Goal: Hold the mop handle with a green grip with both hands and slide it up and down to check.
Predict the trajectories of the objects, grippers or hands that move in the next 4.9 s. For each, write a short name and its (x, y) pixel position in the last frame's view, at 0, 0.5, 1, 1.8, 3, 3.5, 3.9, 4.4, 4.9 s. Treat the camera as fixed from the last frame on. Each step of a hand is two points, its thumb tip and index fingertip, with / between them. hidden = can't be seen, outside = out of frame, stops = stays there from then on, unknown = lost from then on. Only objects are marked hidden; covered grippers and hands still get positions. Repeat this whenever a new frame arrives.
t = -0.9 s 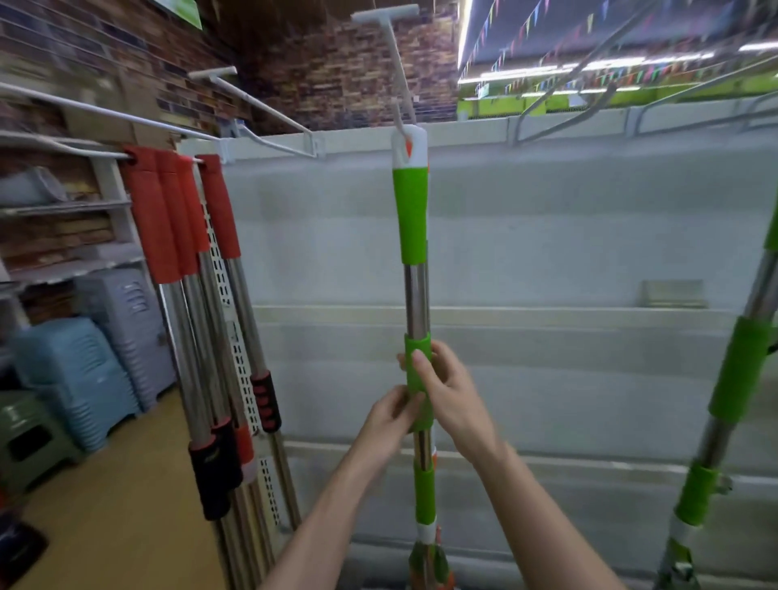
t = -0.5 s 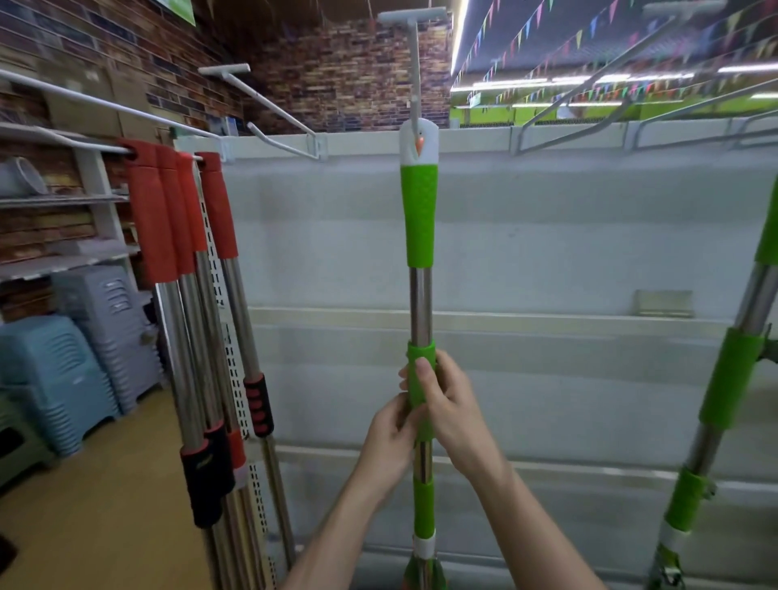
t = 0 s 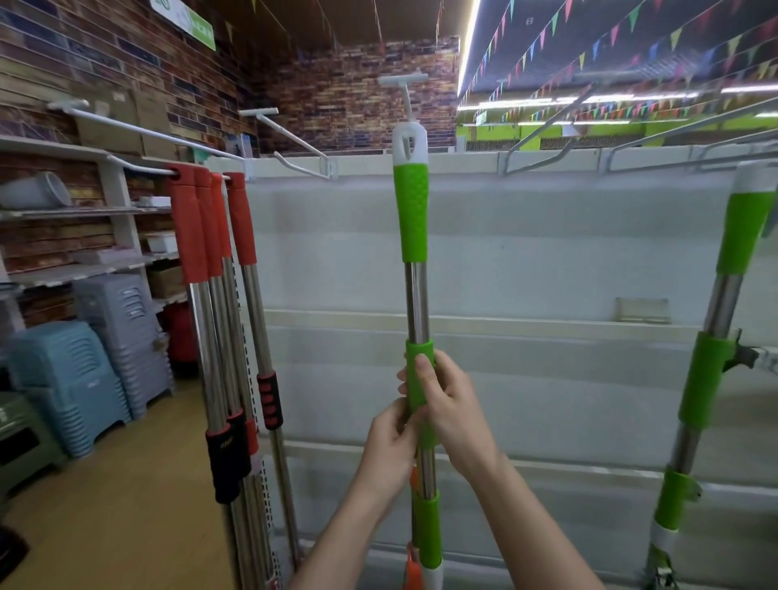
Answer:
mop with green grips: (422, 392) (423, 419) (460, 447) (724, 534) outside outside (774, 438) (727, 406) (707, 395)
left hand: (431, 402)/(440, 409) (424, 437)/(439, 436) (467, 462)/(477, 446) (729, 554)/(741, 551) outside outside (773, 464)/outside (737, 420)/(734, 415) (709, 405)/(713, 406)
right hand: (417, 356)/(405, 363) (417, 380)/(402, 390) (462, 398)/(441, 402) (774, 492)/(696, 475) outside outside outside/(759, 415) (744, 378)/(710, 387) (727, 362)/(691, 370)

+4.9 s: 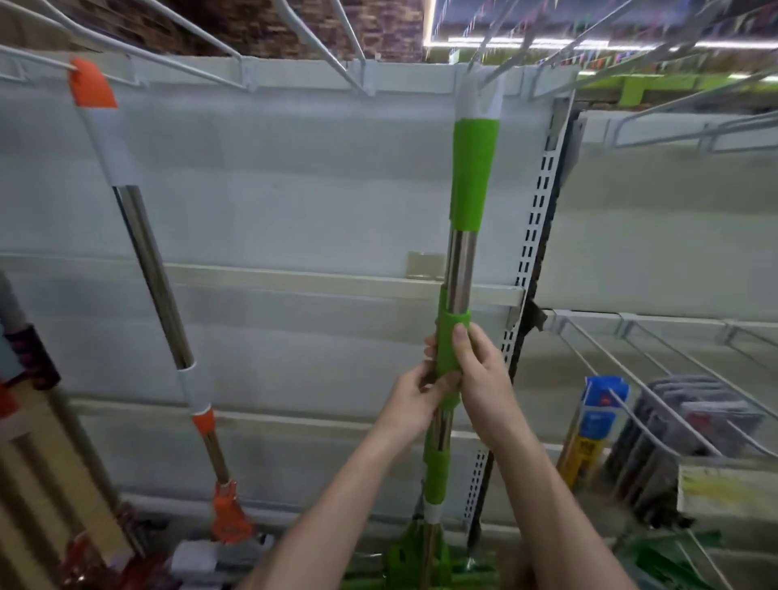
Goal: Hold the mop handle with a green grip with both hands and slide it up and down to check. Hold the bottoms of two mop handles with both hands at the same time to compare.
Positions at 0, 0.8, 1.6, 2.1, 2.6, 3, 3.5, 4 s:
orange and white mop: (182, 359) (182, 359) (182, 359) (182, 359) (182, 359) (182, 359) (182, 359) (223, 369)
left hand: (455, 369)/(458, 370) (257, 391)/(259, 378) outside outside outside outside outside/(1, 430) outside
right hand: (455, 325)/(435, 332) (322, 383)/(327, 366) (105, 449)/(143, 400) (62, 425)/(99, 387) (63, 416)/(99, 388) (98, 403)/(125, 378) (131, 460)/(160, 438) (187, 441)/(200, 436)

